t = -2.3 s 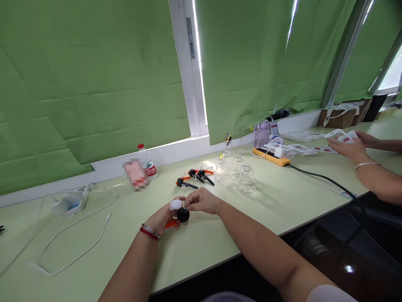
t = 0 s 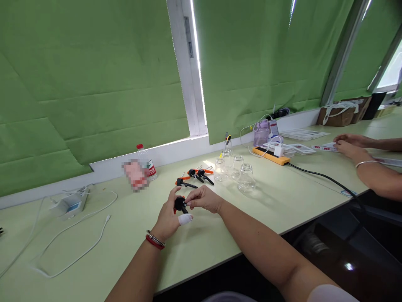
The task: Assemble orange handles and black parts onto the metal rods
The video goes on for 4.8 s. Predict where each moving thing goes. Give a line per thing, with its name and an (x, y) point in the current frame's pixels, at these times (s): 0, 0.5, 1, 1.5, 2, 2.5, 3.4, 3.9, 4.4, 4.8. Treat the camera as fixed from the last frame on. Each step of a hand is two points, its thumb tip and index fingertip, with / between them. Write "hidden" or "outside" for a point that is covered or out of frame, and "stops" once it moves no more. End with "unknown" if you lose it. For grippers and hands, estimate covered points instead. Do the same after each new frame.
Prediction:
left hand: (190, 214)/(182, 188) (191, 216)/(181, 188) (192, 219)/(183, 189) (192, 218)/(183, 189) (193, 218)/(182, 189) (196, 220)/(185, 190) (192, 215)/(180, 188) stops

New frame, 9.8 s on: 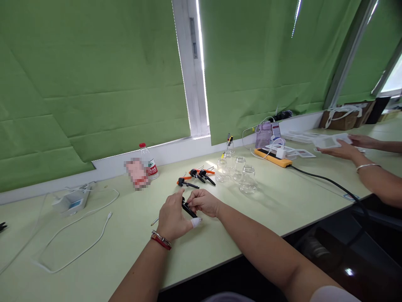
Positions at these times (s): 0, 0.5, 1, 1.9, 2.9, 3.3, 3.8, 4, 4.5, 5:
black sprayer head with orange handle: (185, 205) (183, 203) (184, 203) (182, 202) (177, 196) (175, 195) (169, 194) (168, 191) stops
left hand: (198, 218)/(185, 189) (195, 214)/(183, 189) (194, 215)/(185, 191) (192, 214)/(184, 190) (188, 210)/(177, 185) (184, 205)/(173, 185) (175, 202)/(169, 188) stops
right hand: (190, 206)/(191, 202) (190, 204)/(191, 201) (189, 204)/(192, 202) (189, 204)/(191, 202) (183, 208)/(186, 214) (187, 204)/(188, 207) (182, 198)/(186, 201) (183, 195)/(187, 198) (185, 193)/(187, 196) (191, 191)/(188, 192)

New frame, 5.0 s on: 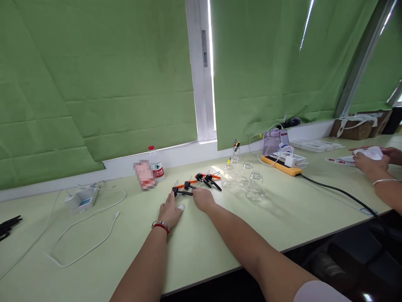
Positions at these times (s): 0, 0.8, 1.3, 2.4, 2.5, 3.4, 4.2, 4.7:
black sprayer head with orange handle: (176, 191) (178, 192) (179, 194) (167, 194) stops
black sprayer head with orange handle: (188, 185) (184, 188) (181, 189) (176, 190) stops
black sprayer head with orange handle: (209, 178) (209, 178) (209, 178) (209, 179) (207, 181) (184, 203) (181, 211) (181, 212)
left hand: (181, 206)/(173, 191) (186, 203)/(182, 187) (184, 200)/(185, 190) (184, 200)/(181, 189) (184, 199)/(181, 189) (192, 200)/(183, 189) (187, 219)/(187, 205) (186, 219)/(187, 206)
right hand: (197, 195)/(194, 196) (198, 197)/(187, 191) unknown

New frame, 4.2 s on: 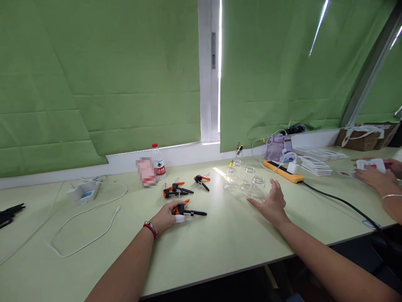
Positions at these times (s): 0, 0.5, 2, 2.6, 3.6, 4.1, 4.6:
black sprayer head with orange handle: (182, 210) (181, 210) (173, 203) (183, 207) stops
clear glass bottle: (256, 190) (252, 192) (213, 197) (205, 205) stops
left hand: (187, 218)/(188, 205) (186, 218)/(187, 206) (180, 210)/(178, 198) (189, 215)/(188, 201) stops
right hand: (250, 197)/(271, 179) (246, 201)/(261, 188) (221, 188)/(219, 185) (211, 195)/(208, 192) (210, 196)/(207, 193) (209, 196)/(205, 196) (209, 193)/(207, 203)

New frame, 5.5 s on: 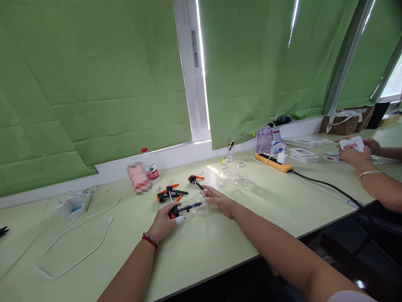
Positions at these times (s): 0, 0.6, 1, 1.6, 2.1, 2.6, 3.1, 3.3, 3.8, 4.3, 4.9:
right hand: (205, 198)/(200, 189) (202, 195)/(200, 200) (202, 201)/(201, 203) (203, 203)/(199, 190) (204, 206)/(200, 191) (205, 209)/(201, 192) (206, 216)/(202, 194) (206, 217)/(203, 195) (206, 216)/(202, 195) (205, 211)/(200, 195) (204, 194)/(200, 202)

